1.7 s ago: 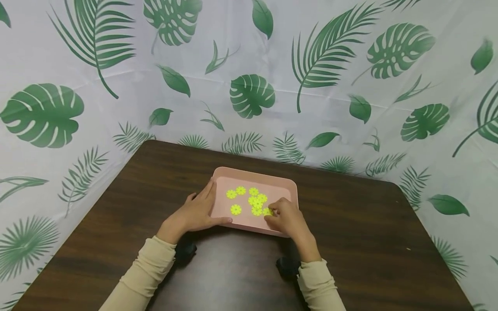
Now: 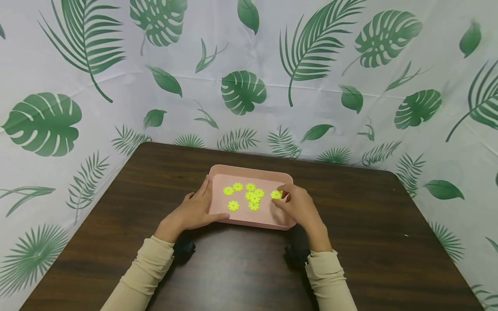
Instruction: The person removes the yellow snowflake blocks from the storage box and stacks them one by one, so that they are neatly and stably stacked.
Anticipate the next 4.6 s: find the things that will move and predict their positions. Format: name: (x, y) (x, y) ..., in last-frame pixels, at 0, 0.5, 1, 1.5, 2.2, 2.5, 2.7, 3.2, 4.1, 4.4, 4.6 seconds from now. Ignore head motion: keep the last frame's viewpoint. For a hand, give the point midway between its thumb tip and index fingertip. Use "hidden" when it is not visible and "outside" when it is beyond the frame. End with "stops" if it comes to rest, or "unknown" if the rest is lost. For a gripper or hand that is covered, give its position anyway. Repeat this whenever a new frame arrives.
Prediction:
yellow snowflake block: (276, 194) (300, 189) (317, 195) (322, 203) (324, 206) stops
right hand: (277, 197) (301, 190) (318, 195) (323, 204) (326, 207) (327, 208) (327, 208) (325, 200) (291, 180) (266, 187) (256, 195)

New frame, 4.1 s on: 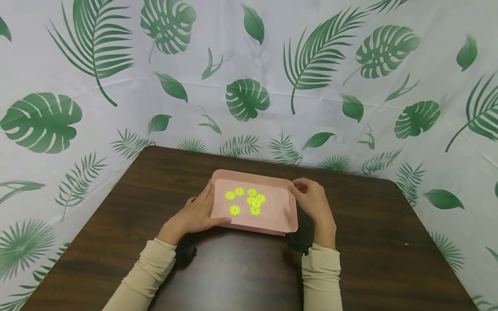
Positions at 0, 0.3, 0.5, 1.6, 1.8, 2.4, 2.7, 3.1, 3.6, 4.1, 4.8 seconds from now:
yellow snowflake block: (256, 204) (256, 204) (256, 204) (255, 203) (256, 202) (257, 200) (263, 194) (275, 191) (293, 191) (308, 191) (331, 200)
right hand: (292, 185) (268, 192) (258, 200) (255, 204) (256, 204) (258, 202) (263, 196) (275, 193) (294, 192) (308, 192) (331, 201)

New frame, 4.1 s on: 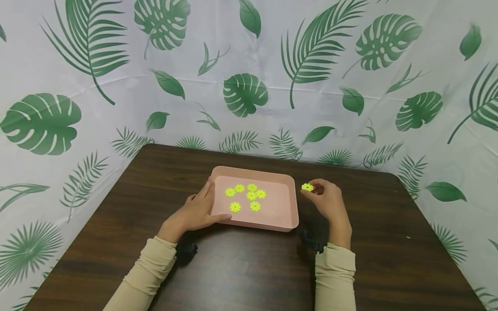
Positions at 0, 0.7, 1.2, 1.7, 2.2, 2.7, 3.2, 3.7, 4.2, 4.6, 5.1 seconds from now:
yellow snowflake block: (307, 187) (331, 196) (333, 204) (330, 208) stops
right hand: (307, 188) (331, 196) (334, 205) (331, 209) (328, 209) (328, 209) (328, 208) (329, 194) (307, 183) (301, 183) (285, 183)

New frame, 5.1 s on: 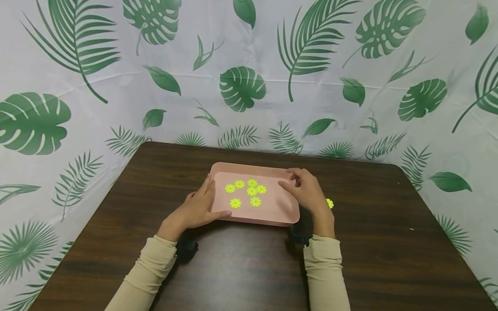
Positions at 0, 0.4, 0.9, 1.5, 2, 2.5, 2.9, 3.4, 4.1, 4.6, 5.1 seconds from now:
right hand: (285, 178) (271, 181) (257, 189) (257, 201) (256, 202) (256, 202) (255, 203) (257, 203) (256, 203) (257, 204) (259, 201)

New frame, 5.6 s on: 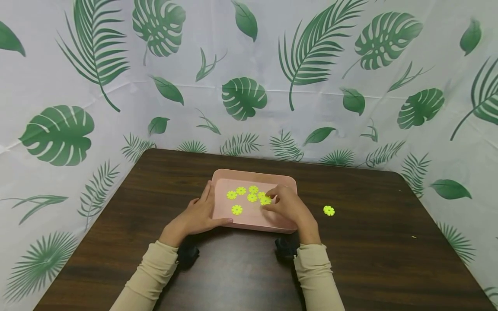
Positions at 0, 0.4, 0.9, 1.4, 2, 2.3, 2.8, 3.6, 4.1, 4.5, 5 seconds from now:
yellow snowflake block: (265, 200) (271, 197) (283, 197) (293, 195) (305, 195) (311, 194) (325, 197) (335, 209) (332, 209) stops
right hand: (265, 202) (272, 200) (283, 199) (294, 198) (306, 195) (312, 195) (326, 196) (336, 210) (331, 210) stops

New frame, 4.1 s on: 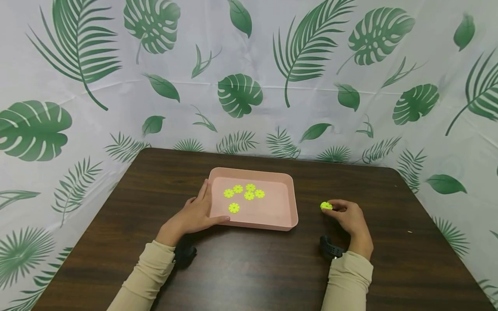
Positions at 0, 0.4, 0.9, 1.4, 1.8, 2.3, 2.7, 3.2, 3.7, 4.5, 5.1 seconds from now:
right hand: (327, 206) (328, 207) (327, 207) (333, 200) (332, 190) (323, 183) (313, 181) (296, 181) (281, 184) (263, 193) (260, 197)

